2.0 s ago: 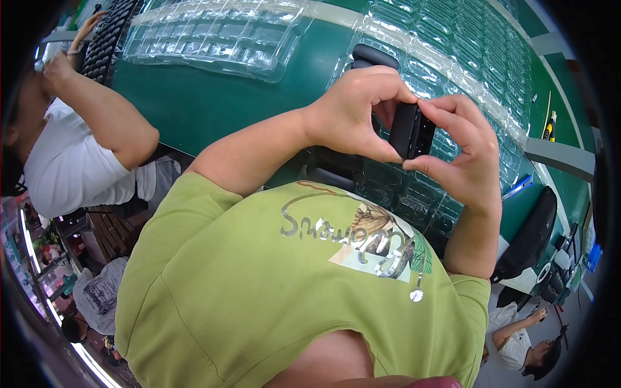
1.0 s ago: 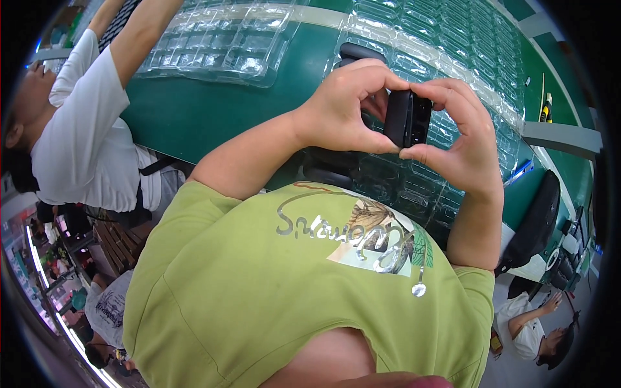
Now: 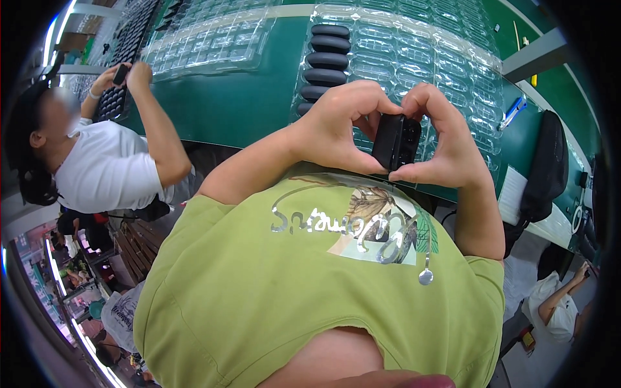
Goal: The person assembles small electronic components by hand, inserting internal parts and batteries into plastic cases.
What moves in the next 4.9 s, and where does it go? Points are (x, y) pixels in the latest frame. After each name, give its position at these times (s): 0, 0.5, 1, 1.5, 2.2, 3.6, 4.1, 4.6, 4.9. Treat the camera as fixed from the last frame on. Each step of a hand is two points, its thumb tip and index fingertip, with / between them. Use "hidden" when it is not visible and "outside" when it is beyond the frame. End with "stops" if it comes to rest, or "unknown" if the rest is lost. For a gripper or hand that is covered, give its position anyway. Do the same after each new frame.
black earbud charging case: (390, 142) (403, 138) (398, 111) (400, 106) (393, 111) hidden hidden hidden hidden
black inner module with battery: (407, 143) (419, 140) (413, 112) (414, 108) (410, 111) (411, 101) (409, 94) (407, 100) (401, 105)
left hand: (380, 162)/(396, 111) (390, 157)/(409, 112) (389, 134)/(402, 89) (391, 128)/(412, 79) (385, 131)/(404, 88) (403, 106)/(410, 88) (408, 106)/(413, 89) (411, 114)/(414, 97) (404, 122)/(407, 108)
right hand: (397, 167)/(409, 112) (411, 161)/(425, 114) (413, 134)/(417, 88) (415, 129)/(421, 84) (415, 134)/(414, 88) (418, 115)/(424, 94) (424, 108)/(428, 89) (423, 112)/(424, 92) (420, 115)/(417, 97)

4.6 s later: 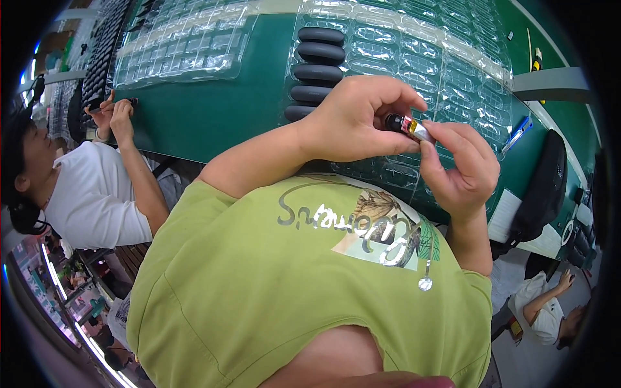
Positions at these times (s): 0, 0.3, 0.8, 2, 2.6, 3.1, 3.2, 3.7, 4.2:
black inner module with battery: (408, 127) (400, 131) (398, 119) (416, 108) (394, 121) (399, 134) (398, 134) (398, 134) (419, 117)
left hand: (410, 142)/(415, 124) (401, 148)/(406, 132) (405, 142)/(411, 125) (413, 115)/(425, 94) (410, 89)/(425, 107) (408, 101)/(409, 115) (408, 102)/(409, 115) (401, 65)/(428, 108) (399, 123)/(413, 102)
right hand: (425, 142)/(429, 122) (420, 144)/(420, 127) (421, 134)/(422, 113) (429, 129)/(433, 119) (409, 129)/(411, 120) (407, 132)/(407, 122) (406, 133)/(406, 123) (404, 142)/(416, 108) (425, 130)/(436, 113)

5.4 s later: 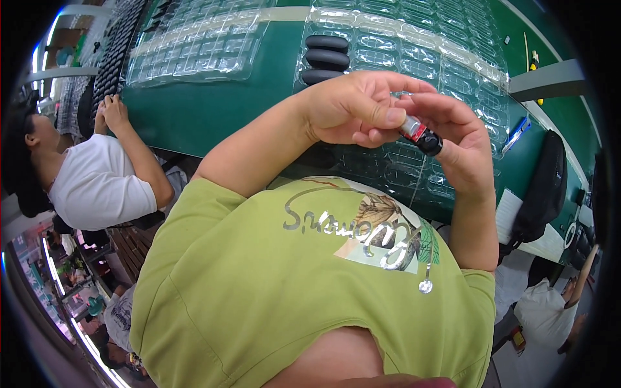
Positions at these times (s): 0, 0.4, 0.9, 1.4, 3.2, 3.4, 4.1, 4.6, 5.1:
black earbud charging case: hidden hidden hidden (368, 118) (402, 111) (404, 112) (403, 107) (402, 81) (402, 118)
black inner module with battery: (420, 135) (421, 128) (403, 144) (447, 113) (416, 111) (416, 112) (418, 110) hidden hidden
left hand: (405, 113)/(433, 95) (404, 113)/(434, 97) (400, 136)/(435, 104) (359, 123)/(380, 67) (391, 135)/(413, 84) (392, 136)/(412, 86) (392, 137)/(411, 84) (396, 86)/(393, 60) (383, 124)/(397, 106)
right hand: (441, 149)/(420, 99) (418, 153)/(417, 114) (398, 181)/(418, 114) (437, 141)/(452, 86) (419, 137)/(422, 85) (417, 138)/(420, 81) (413, 139)/(412, 83) (413, 112)/(429, 65) (409, 130)/(407, 102)

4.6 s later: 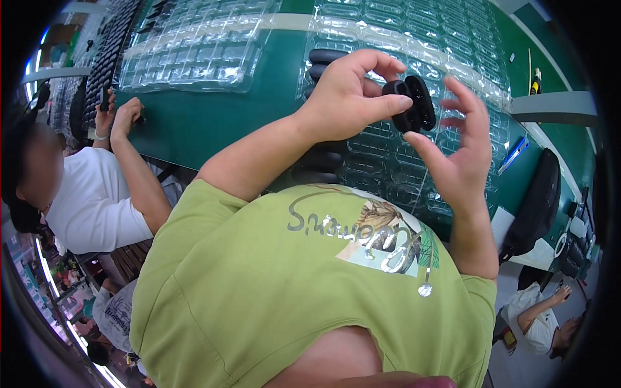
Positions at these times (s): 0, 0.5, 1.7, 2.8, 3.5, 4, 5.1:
black earbud charging case: (408, 105) (405, 142) (352, 32) (343, 36) stops
black inner module with battery: hidden hidden hidden hidden (375, 64) (382, 94) (412, 87)
left hand: (401, 108)/(400, 80) (385, 146)/(400, 128) (279, 13)/(275, 8) outside (349, 59)/(369, 46) (372, 81)/(374, 76) (383, 99)/(387, 93)
right hand: (416, 136)/(437, 89) (410, 152)/(410, 124) (366, 34)/(368, 20) (380, 65)/(375, 54) (388, 58)/(378, 36) (377, 120)/(390, 67) (422, 109)/(411, 61)

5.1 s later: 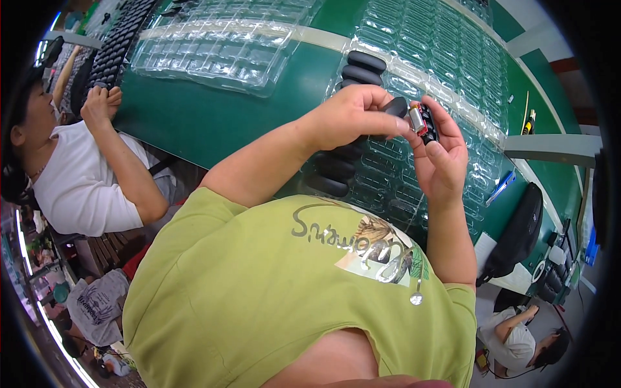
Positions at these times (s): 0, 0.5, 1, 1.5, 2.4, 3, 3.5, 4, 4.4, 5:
black inner module with battery: (423, 122) (424, 138) (402, 140) (406, 148) (407, 153) (407, 154) (406, 155) (408, 156) (409, 150) (408, 148)
black earbud charging case: (393, 110) (391, 132) (387, 139) (393, 147) (395, 151) (394, 152) (395, 153) (395, 154) (395, 150) (395, 148)
left hand: (397, 129)/(400, 124) (384, 154)/(397, 108) (386, 169)/(401, 114) (386, 173)/(404, 123) (387, 176)/(404, 126) (387, 179)/(402, 129) (386, 179)/(400, 130) (385, 179)/(401, 132) (388, 175)/(399, 125) (387, 173)/(401, 124)
right hand: (431, 142)/(424, 97) (414, 165)/(436, 104) (397, 165)/(411, 116) (402, 172)/(416, 122) (406, 182)/(416, 129) (408, 179)/(414, 128) (409, 181)/(412, 132) (405, 182)/(408, 131) (401, 178)/(406, 124) (401, 175)/(409, 123)

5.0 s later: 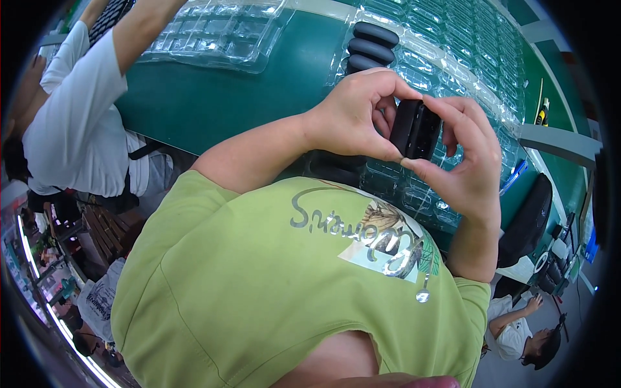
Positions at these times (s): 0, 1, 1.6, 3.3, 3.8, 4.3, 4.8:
black earbud charging case: (408, 128) (406, 129) (407, 133) (417, 106) (426, 80) (405, 74) (383, 19)
left hand: (397, 156)/(415, 101) (398, 159)/(415, 101) (398, 161)/(412, 108) (407, 116)/(413, 95) (417, 101)/(416, 79) (392, 103)/(383, 82) (326, 177)/(329, 108)
right hand: (414, 160)/(426, 102) (418, 157)/(436, 104) (414, 165)/(424, 112) (433, 122)/(429, 93) (438, 90)/(430, 80) (421, 82)/(418, 64) (410, 34)/(412, 18)

